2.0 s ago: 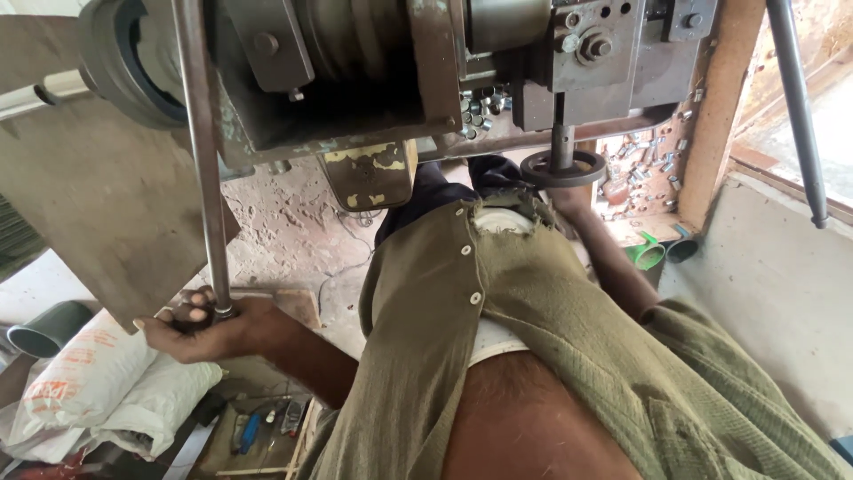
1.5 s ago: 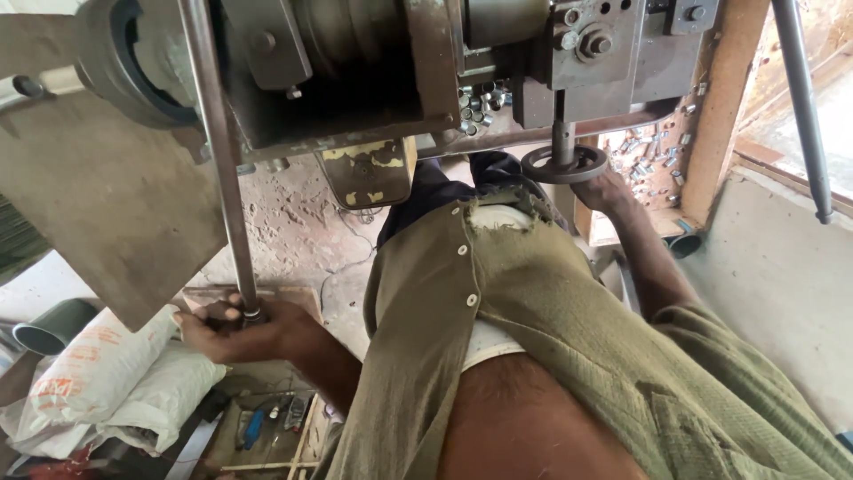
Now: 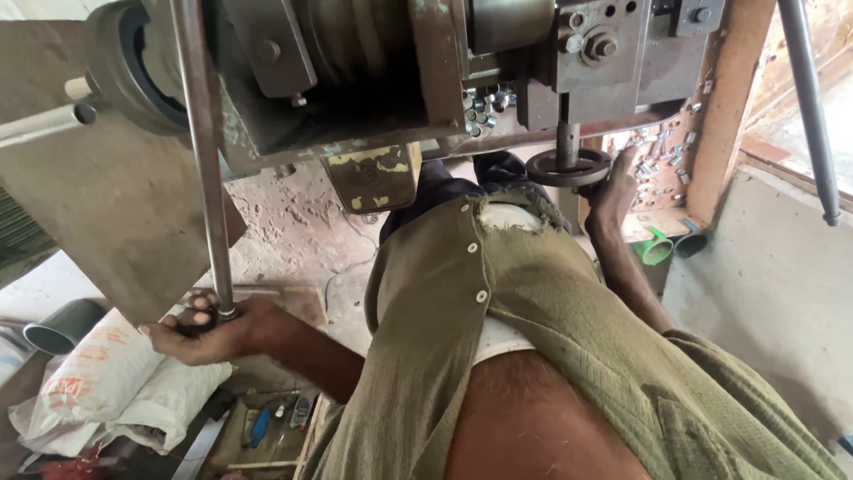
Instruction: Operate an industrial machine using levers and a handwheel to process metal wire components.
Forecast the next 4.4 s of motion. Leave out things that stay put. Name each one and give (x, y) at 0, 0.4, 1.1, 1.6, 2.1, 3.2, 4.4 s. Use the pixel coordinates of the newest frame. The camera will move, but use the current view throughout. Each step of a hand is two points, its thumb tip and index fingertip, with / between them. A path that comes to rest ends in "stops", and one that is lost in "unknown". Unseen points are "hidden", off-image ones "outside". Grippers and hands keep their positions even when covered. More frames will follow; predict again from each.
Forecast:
left hand: (152, 332)/(176, 321) (154, 334)/(175, 320) (152, 330)/(181, 318) (214, 306)/(186, 312) (149, 333)/(171, 321) (154, 332)/(176, 321) (168, 335)/(199, 328)
right hand: (634, 154)/(589, 155) (643, 148)/(589, 156) (590, 177)/(576, 180) (541, 166)/(529, 165) (585, 187)/(577, 180) (638, 148)/(589, 153) (529, 173)/(532, 176)

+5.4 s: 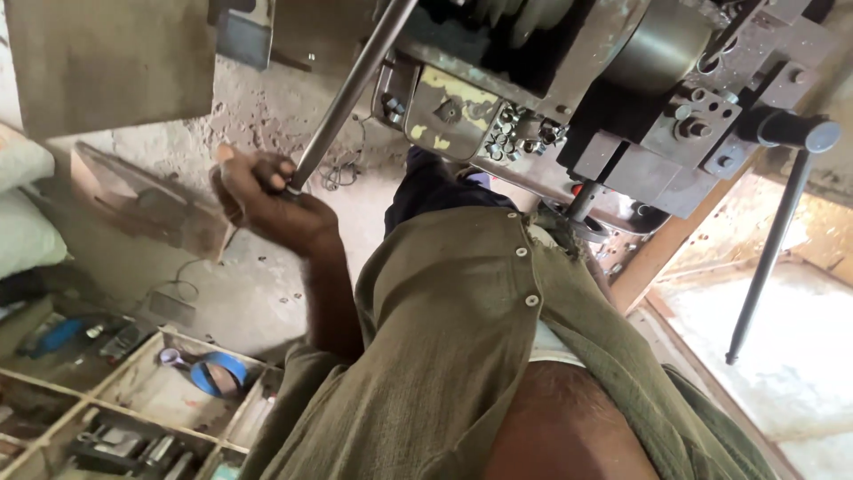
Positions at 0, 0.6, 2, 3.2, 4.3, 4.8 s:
long steel lever: (367, 64) (344, 77) (434, 87) (434, 87) (420, 90) (424, 114)
black handwheel: (574, 220) (570, 223) (583, 223) (582, 222) (598, 247) (598, 247)
left hand: (238, 163)/(255, 168) (223, 160)/(252, 180) (198, 85)/(265, 53) (315, 142)/(223, 111) (338, 185)/(346, 191) (348, 195)/(347, 195)
right hand: (553, 212)/(557, 215) (600, 218)/(603, 217) (561, 208)/(559, 201) (556, 215)/(566, 204) (672, 170)/(704, 155) unknown

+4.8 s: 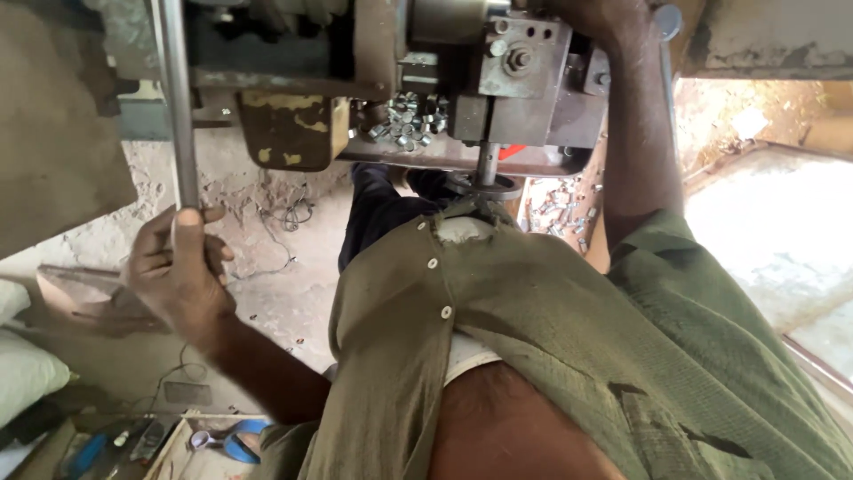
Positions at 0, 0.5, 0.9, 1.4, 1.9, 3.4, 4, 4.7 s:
long steel lever: (175, 93) (175, 81) (160, 81) (96, 54) (69, 39) (76, 52) (75, 55) (100, 49)
left hand: (183, 213)/(187, 213) (180, 198)/(185, 197) (110, 264)/(80, 246) outside/(3, 254) outside outside outside outside

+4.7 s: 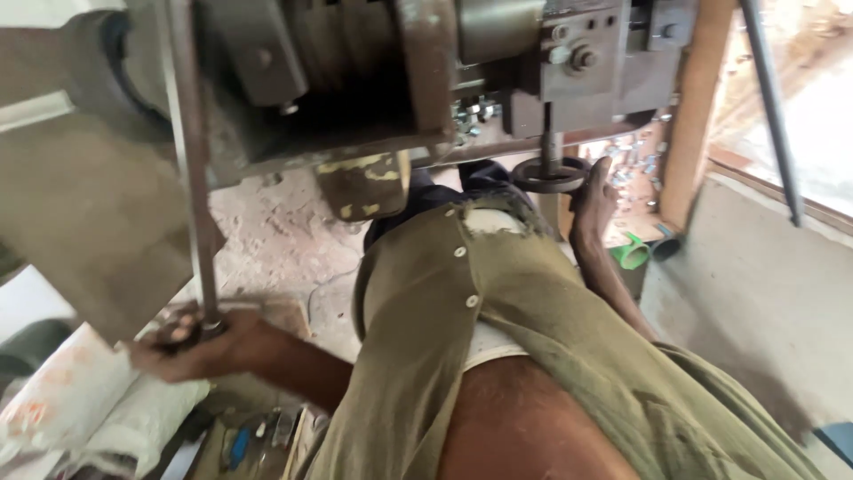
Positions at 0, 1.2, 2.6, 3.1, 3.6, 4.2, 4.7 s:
long steel lever: (193, 157) (190, 169) (169, 154) (175, 155) (179, 159) stops
left hand: (123, 362)/(154, 342) (183, 332)/(149, 343) (111, 367)/(143, 346) (118, 369)/(148, 352) stops
right hand: (605, 158)/(571, 169) (496, 179)/(502, 182) (509, 194)/(507, 179) (528, 188)/(522, 183) (613, 158)/(578, 190) (595, 158)/(562, 167) (557, 192)/(545, 186)

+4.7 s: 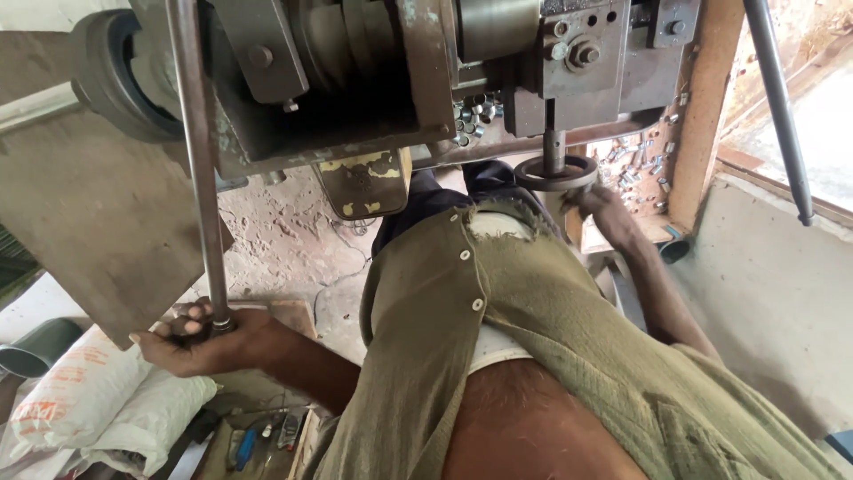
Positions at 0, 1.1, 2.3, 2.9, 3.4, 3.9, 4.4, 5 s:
left hand: (139, 347)/(169, 329) (128, 347)/(160, 334) (153, 334)/(154, 324) (195, 316)/(179, 322) (134, 341)/(151, 322) (133, 344)/(154, 327) (129, 345)/(158, 330) (136, 341)/(166, 329)
right hand: (570, 193)/(559, 187) (538, 192)/(536, 178) (519, 179)/(520, 177) (532, 166)/(526, 168) (565, 178)/(559, 170) (616, 156)/(570, 165) (621, 149)/(572, 161) (571, 177)/(559, 184)

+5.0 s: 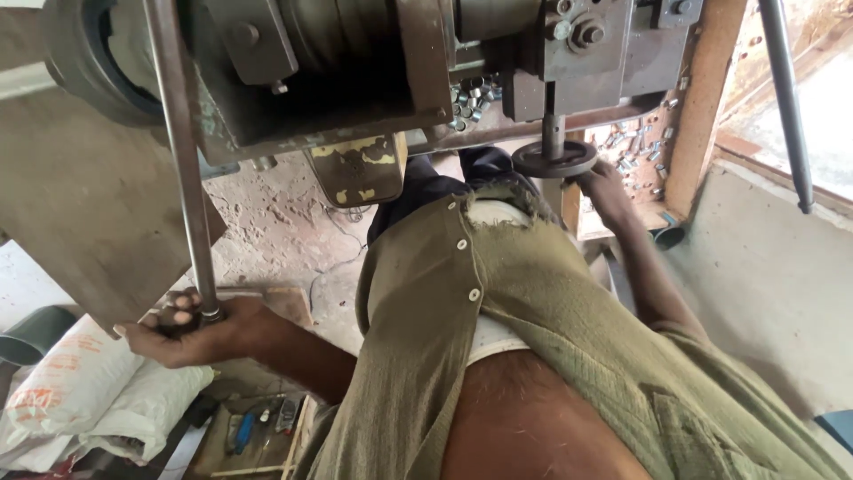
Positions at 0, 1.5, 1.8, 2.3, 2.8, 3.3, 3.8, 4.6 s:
left hand: (127, 336)/(158, 324) (122, 341)/(152, 327) (120, 343)/(156, 330) (130, 336)/(157, 322) (152, 314)/(122, 318) (121, 340)/(146, 322) (120, 339)/(154, 327) (134, 335)/(144, 317)
right hand: (570, 172)/(558, 179) (627, 150)/(576, 157) (621, 148)/(572, 156) (560, 169)/(554, 175) (532, 167)/(523, 165) (543, 167)/(531, 162) (625, 148)/(576, 158) (557, 167)/(550, 159)

